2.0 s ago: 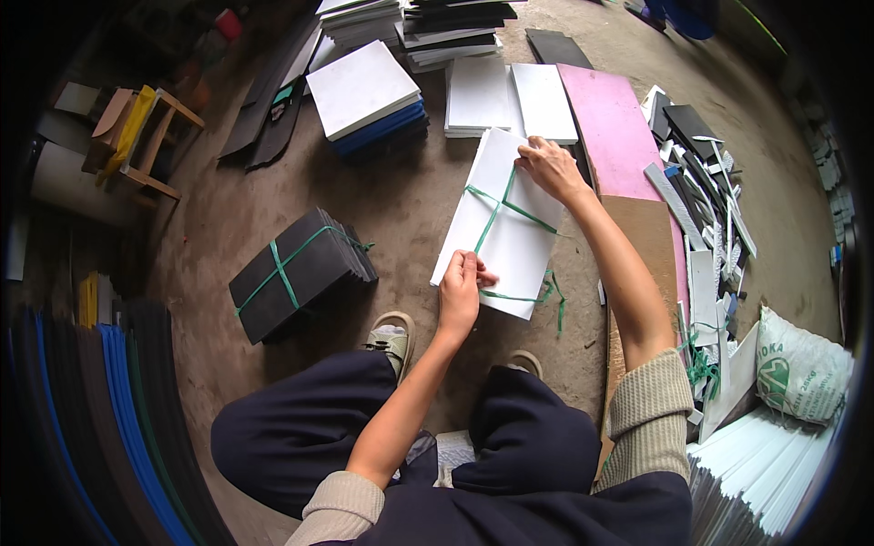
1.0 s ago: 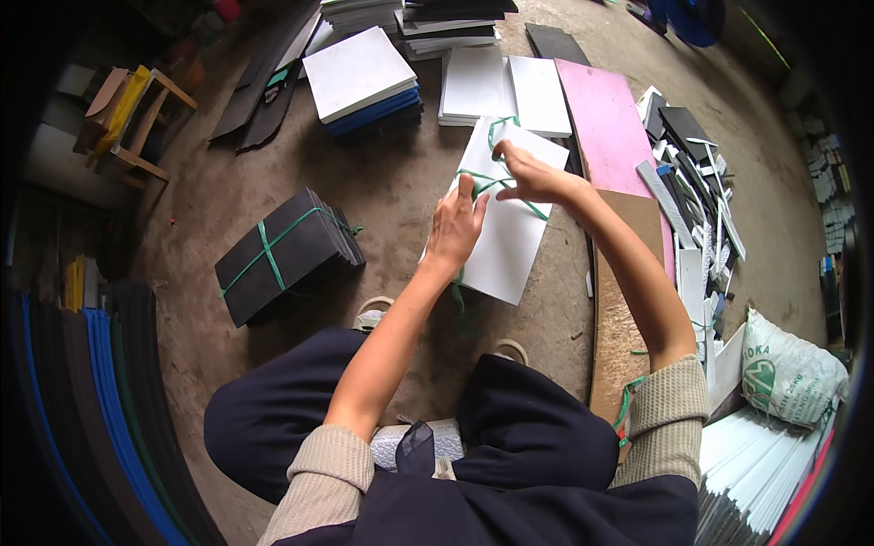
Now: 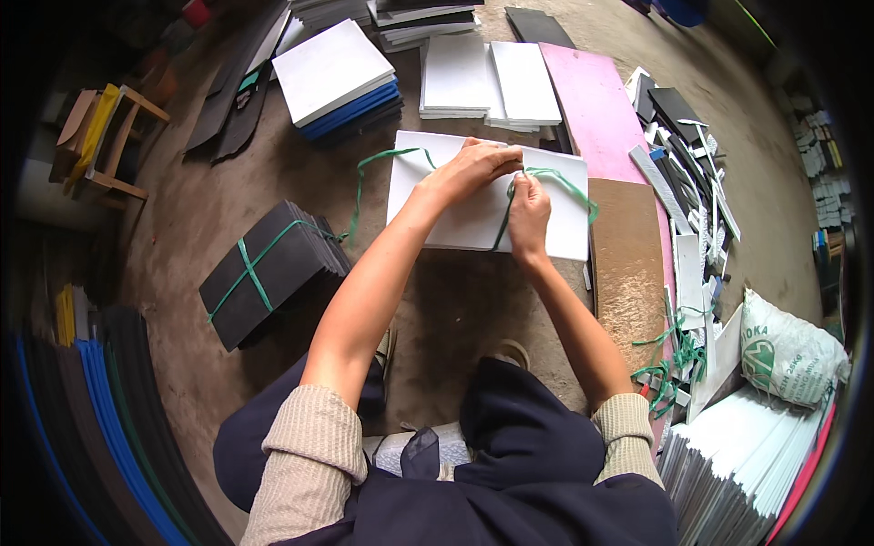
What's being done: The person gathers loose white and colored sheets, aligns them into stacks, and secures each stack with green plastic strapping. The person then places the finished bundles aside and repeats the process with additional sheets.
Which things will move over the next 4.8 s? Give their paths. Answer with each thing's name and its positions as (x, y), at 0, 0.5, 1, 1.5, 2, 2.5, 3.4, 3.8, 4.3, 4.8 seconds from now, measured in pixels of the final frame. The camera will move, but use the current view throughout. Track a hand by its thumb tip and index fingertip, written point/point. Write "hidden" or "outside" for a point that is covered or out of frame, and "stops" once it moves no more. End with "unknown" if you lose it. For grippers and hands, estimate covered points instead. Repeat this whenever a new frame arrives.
green plastic strap: (527, 172) (501, 178) (518, 173) (532, 171) (507, 173) (513, 186) (532, 160) (502, 181) (466, 197) (478, 184)
left hand: (515, 169)/(513, 164) (463, 161)/(456, 151) (435, 155)/(426, 168) (457, 173)/(446, 200) (460, 195)/(466, 180) (461, 198)/(477, 179) (418, 129)/(403, 158) (374, 124)/(371, 134) (437, 185)/(417, 171) (422, 176)/(414, 177)
right hand: (519, 177)/(511, 189) (530, 174)/(534, 171) (618, 167)/(620, 163) (610, 186)/(611, 204) (473, 240)/(484, 240) (549, 257)/(549, 257) (628, 189)/(635, 210) (584, 206)/(588, 208) (508, 183)/(499, 196) (584, 189)/(586, 194)

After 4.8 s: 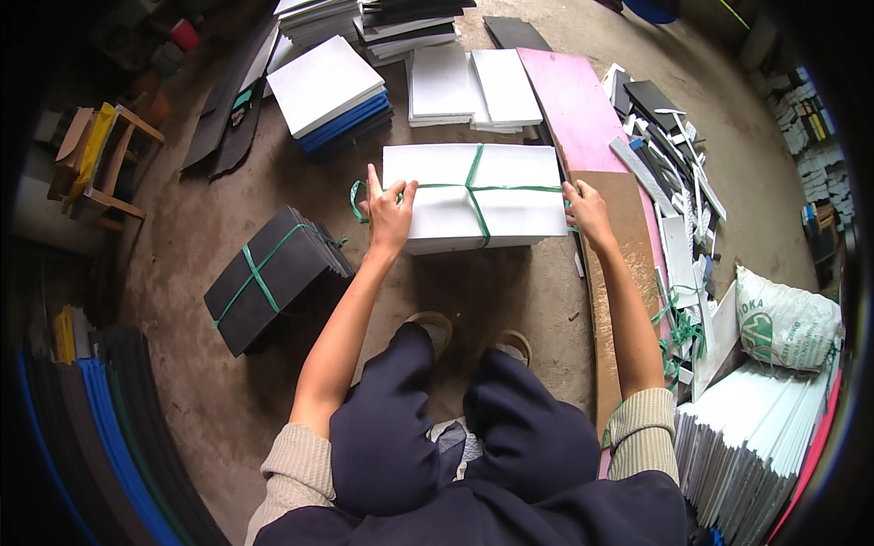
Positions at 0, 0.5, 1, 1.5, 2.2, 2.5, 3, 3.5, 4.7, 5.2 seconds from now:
stack of white textured sheets: (474, 197) (474, 197) (474, 197) (474, 197) (478, 205) (478, 194) (477, 192) (475, 193) (506, 208) (504, 210)
green plastic strap: (468, 187) (487, 181) (482, 186) (493, 201) (502, 207) (500, 186) (489, 195) (486, 196) (513, 208) (515, 205)
left hand: (416, 182)/(408, 184) (422, 165)/(407, 173) (401, 181)/(391, 188) (354, 204)/(357, 219) (401, 242)/(400, 240) (394, 237)/(397, 239) (384, 200)/(386, 218) (400, 239)/(394, 243) (475, 185)/(465, 191) (491, 179)/(481, 181)
right hand: (568, 184)/(571, 189) (582, 159)/(590, 165) (580, 180)/(593, 180) (581, 210)/(582, 230) (547, 241)/(542, 245) (547, 239)/(540, 242) (560, 225)/(556, 232) (538, 265)/(549, 267) (562, 197)/(563, 205) (559, 193)/(561, 198)

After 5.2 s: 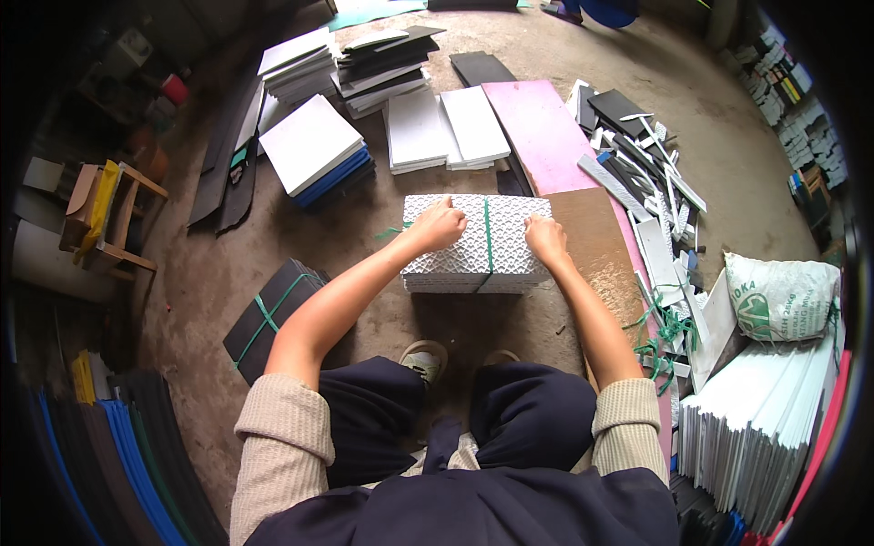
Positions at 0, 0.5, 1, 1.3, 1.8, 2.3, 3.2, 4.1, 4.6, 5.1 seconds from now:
green plastic strap: (488, 239) (485, 223) (485, 232) (483, 224) (480, 224) (483, 218) (483, 215) (485, 215) (479, 227) (474, 220)
left hand: (462, 219)/(454, 222) (462, 203)/(461, 194) (483, 176)/(475, 188) (467, 207)/(461, 207) (485, 241)/(468, 235) (486, 235)/(471, 233) (480, 235)/(475, 235) (478, 232)/(475, 234) (472, 232)/(472, 231) (483, 230)/(473, 235)

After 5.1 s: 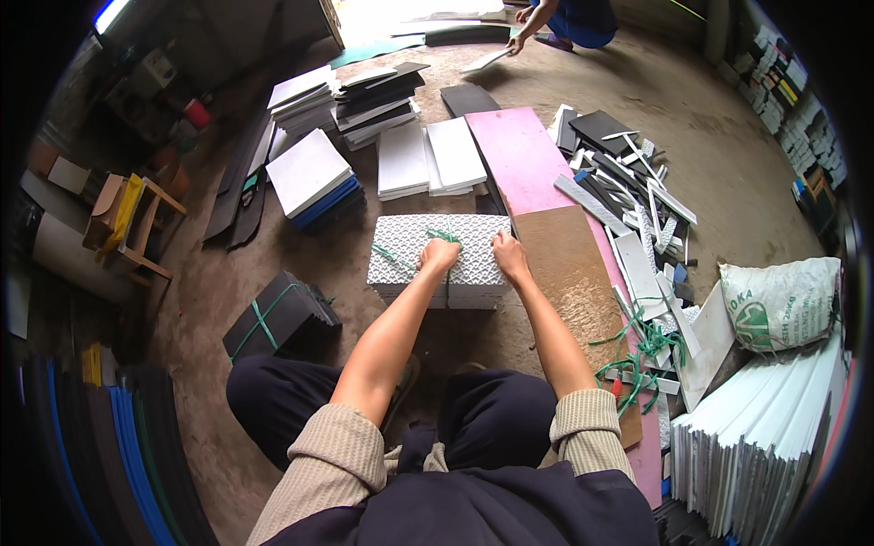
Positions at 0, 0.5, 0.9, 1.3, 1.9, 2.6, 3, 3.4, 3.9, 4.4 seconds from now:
left hand: (455, 246)/(447, 252) (461, 253)/(456, 251) (453, 244)/(448, 246) (518, 226)/(508, 237) (532, 251)/(533, 248) (531, 244)/(533, 245) (524, 229)/(521, 237) (522, 234)/(522, 234) (524, 239)/(512, 215) (527, 236)/(520, 237)
right hand: (498, 236)/(497, 240) (500, 236)/(499, 239) (500, 236)/(497, 239) (538, 247)/(530, 247) (545, 240)/(536, 245) (546, 255)/(550, 242) (526, 247)/(525, 246) (529, 244)/(526, 243) (529, 244)/(525, 242) (528, 248)/(533, 244)

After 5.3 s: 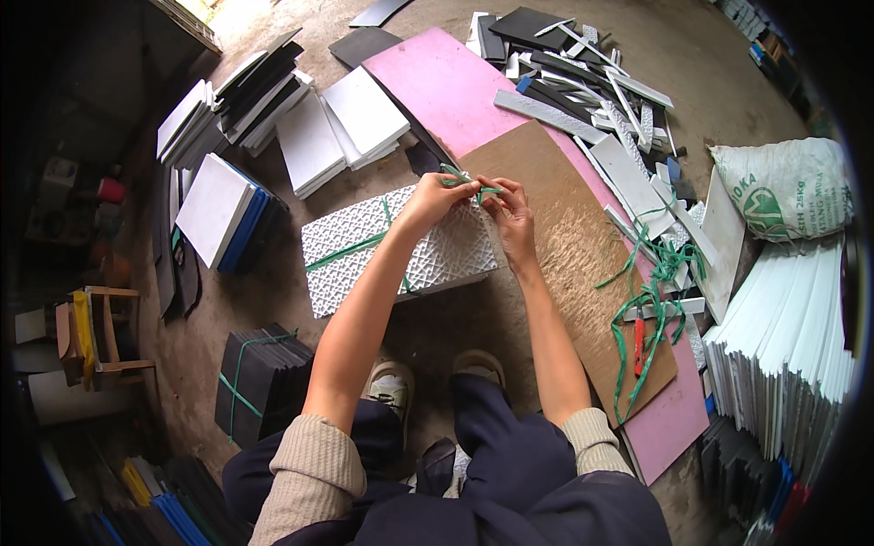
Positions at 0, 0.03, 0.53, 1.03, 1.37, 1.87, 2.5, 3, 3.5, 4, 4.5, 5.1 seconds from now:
left hand: (480, 187)/(477, 192) (479, 186)/(477, 191) (474, 187)/(461, 191) (473, 189)/(467, 221) (464, 191)/(461, 221) (482, 205)/(474, 223) (473, 214)/(462, 223) (459, 216)/(452, 210) (475, 206)/(474, 203) (487, 210)/(480, 207) (481, 205)/(473, 201) (478, 208)/(467, 206)
right hand: (484, 201)/(484, 189) (484, 199)/(482, 190) (515, 201)/(509, 217) (518, 200)/(517, 211) (513, 194)/(513, 206) (498, 192)/(502, 214) (484, 188)/(482, 209) (479, 180)/(480, 195) (504, 205)/(495, 211) (484, 176)/(475, 181) (492, 210)/(483, 195) (489, 212)/(491, 208)

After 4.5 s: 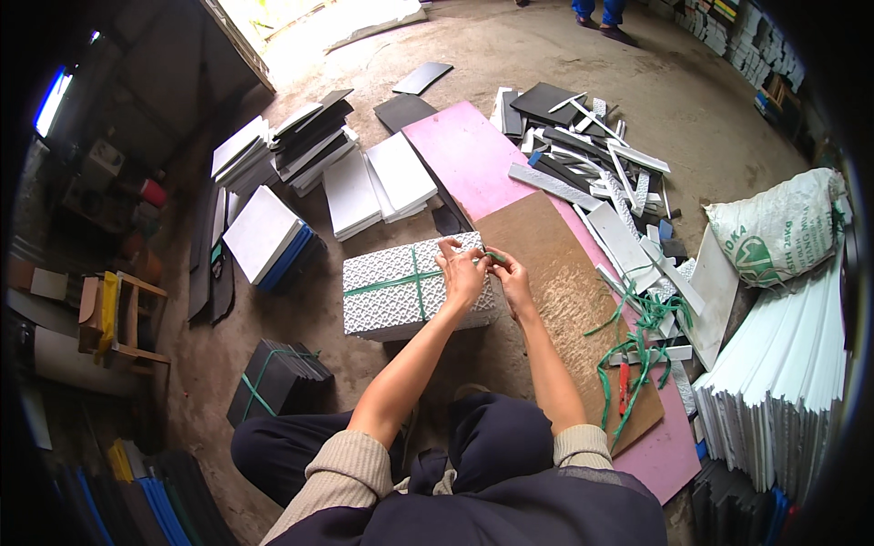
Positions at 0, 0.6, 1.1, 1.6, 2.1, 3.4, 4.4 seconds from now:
left hand: (485, 258)/(479, 254) (483, 261)/(475, 259) (481, 264)/(473, 258) (483, 265)/(480, 261) (487, 262)/(484, 260) (488, 256)/(484, 253) (473, 268)/(464, 267)
right hand: (494, 263)/(488, 250) (491, 264)/(493, 260) (491, 265)/(492, 260) (492, 264)/(493, 259) (493, 267)/(493, 261) (523, 254)/(520, 268) (502, 256)/(498, 269)

